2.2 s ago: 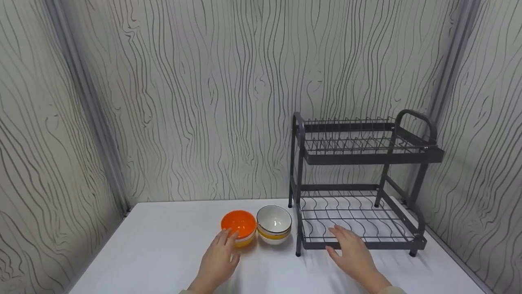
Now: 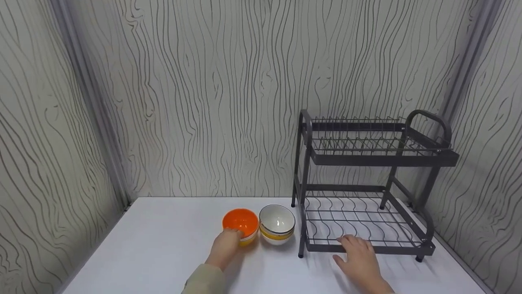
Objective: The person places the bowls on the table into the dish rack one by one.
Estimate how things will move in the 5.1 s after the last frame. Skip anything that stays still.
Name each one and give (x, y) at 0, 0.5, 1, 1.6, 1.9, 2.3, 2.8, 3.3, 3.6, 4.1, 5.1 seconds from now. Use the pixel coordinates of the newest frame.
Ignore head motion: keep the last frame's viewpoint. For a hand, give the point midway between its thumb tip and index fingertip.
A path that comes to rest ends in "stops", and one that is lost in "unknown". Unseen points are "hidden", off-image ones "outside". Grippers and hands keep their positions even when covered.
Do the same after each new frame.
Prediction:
orange plastic bowl: (241, 222) (240, 222) (241, 222) (240, 216) (241, 212) (242, 211) (245, 209) (255, 205) (261, 206) (271, 206) (290, 207)
left hand: (247, 243) (245, 241) (247, 239) (248, 238) (248, 237) (249, 236) (254, 235) (264, 231) (267, 230) (277, 231) (294, 233)
right hand: (341, 255) (342, 255) (341, 256) (341, 256) (341, 256) (341, 255) (340, 249) (325, 223) (309, 221) (299, 222) (309, 213)

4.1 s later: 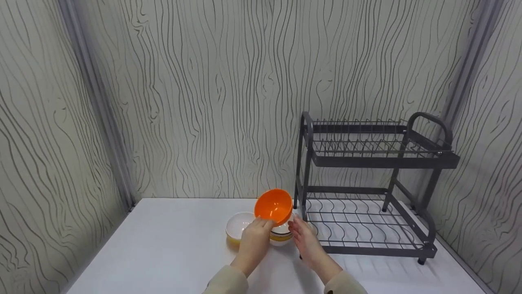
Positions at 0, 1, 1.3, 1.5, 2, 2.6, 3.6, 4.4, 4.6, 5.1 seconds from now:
orange plastic bowl: (273, 207) (292, 208) (296, 209) (299, 209) (320, 207) (333, 211) (333, 215) (332, 218) stops
left hand: (279, 232) (296, 234) (301, 236) (303, 236) (300, 234) (314, 255) (317, 258) stops
right hand: (301, 223) (311, 214) (314, 216) (317, 216) (340, 214) (353, 218) (346, 222) (341, 224) (339, 225) (335, 225)

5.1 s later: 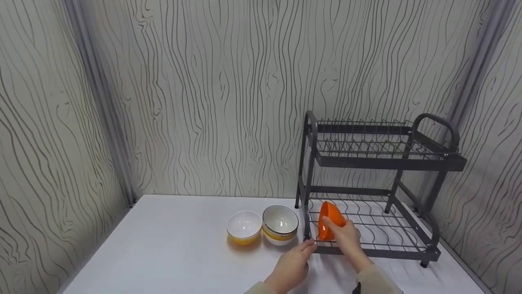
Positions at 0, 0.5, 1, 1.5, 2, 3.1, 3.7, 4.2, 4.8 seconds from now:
right hand: (337, 226) (336, 228) (336, 228) (337, 228) (336, 227) (342, 225) (348, 223) (351, 225) (358, 238)

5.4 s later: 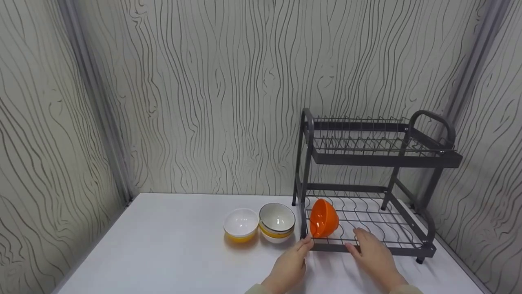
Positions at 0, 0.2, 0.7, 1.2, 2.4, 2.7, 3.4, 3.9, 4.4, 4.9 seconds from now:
left hand: (313, 257) (314, 259) (308, 257) (288, 240) (281, 240) stops

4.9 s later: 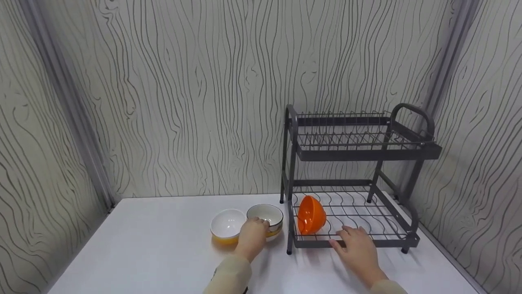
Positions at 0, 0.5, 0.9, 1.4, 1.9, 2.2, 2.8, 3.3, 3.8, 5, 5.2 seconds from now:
white ceramic bowl with dark rim: (264, 217) (265, 217) (264, 214) (266, 213) (267, 210) (270, 208) (275, 212) (277, 213) (285, 208) (339, 198) (343, 200)
left hand: (270, 236) (271, 235) (272, 226) (272, 222) (270, 218) (273, 217) (282, 224) (287, 230) (296, 231) (310, 249) (309, 251)
right hand: (339, 243) (339, 244) (339, 244) (339, 243) (320, 239) (296, 225) (294, 218) (296, 219) (305, 214) (359, 206) (363, 208)

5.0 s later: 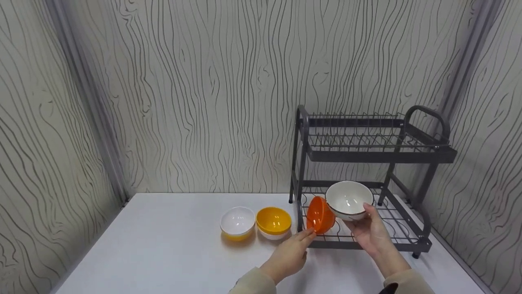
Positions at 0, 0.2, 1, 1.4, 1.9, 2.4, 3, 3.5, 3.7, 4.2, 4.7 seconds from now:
white ceramic bowl with dark rim: (349, 200) (353, 202) (360, 211) (357, 212) (352, 213) (349, 212) (346, 211) (342, 211) (341, 211) stops
right hand: (369, 209) (373, 211) (378, 219) (372, 221) (366, 222) (363, 222) (355, 221) (350, 221) (348, 221) stops

